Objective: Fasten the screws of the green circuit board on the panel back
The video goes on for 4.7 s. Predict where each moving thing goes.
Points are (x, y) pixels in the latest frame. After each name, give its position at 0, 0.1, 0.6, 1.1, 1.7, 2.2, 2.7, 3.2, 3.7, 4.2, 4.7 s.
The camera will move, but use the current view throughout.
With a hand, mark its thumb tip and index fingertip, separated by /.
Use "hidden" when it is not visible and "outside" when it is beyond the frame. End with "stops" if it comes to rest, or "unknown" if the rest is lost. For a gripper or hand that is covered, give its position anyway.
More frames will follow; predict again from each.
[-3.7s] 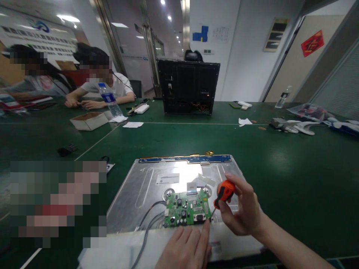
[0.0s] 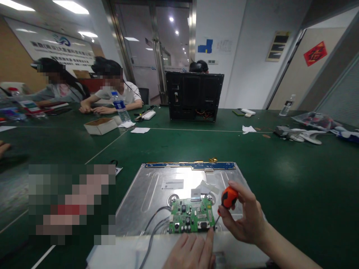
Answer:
orange and black screwdriver: (228, 200) (228, 199) (221, 197) (229, 198) (228, 198) (227, 199) (228, 199) stops
right hand: (225, 204)/(228, 183) (226, 205)/(228, 185) (217, 202)/(212, 186) (229, 206)/(229, 180) (223, 207)/(227, 177) (223, 206)/(228, 176) (225, 211)/(231, 185) (225, 208)/(230, 181) (221, 207)/(228, 179) (227, 210)/(233, 187) (224, 210)/(233, 184)

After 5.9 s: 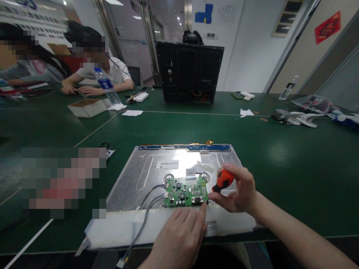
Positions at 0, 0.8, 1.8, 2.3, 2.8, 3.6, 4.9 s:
right hand: (212, 195)/(224, 165) (213, 189)/(227, 167) (215, 195)/(228, 168) (218, 188)/(228, 164) (210, 188)/(219, 163) (211, 185)/(221, 157) (209, 192)/(221, 163)

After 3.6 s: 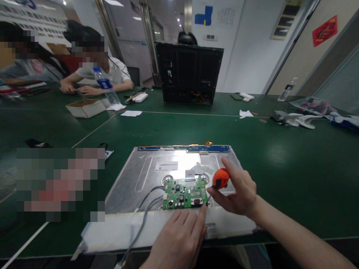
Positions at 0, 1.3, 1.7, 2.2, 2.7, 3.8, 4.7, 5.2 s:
orange and black screwdriver: (220, 180) (219, 182) (223, 186) (223, 183) (222, 184) (221, 182) (230, 180) (242, 181)
left hand: (203, 227)/(208, 210) (202, 226)/(207, 209) (204, 228)/(208, 213) (200, 202)/(206, 201) (200, 199)/(207, 200) (200, 201)/(207, 201) (203, 203)/(208, 201) (162, 202)/(163, 185)
right hand: (211, 187)/(221, 159) (209, 194)/(222, 165) (216, 192)/(224, 170) (215, 191)/(222, 167) (217, 190)/(224, 161) (216, 188)/(218, 166) (220, 188)/(234, 166) (236, 178)/(233, 177)

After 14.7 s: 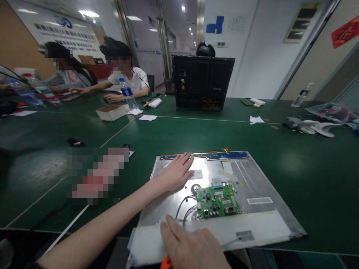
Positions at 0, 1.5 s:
orange and black screwdriver: (167, 264) (213, 170)
metal display panel with green circuit board: (212, 195) (192, 193)
left hand: (194, 171)/(194, 159) (170, 195)/(175, 188)
right hand: outside/(157, 223) (210, 175)/(208, 178)

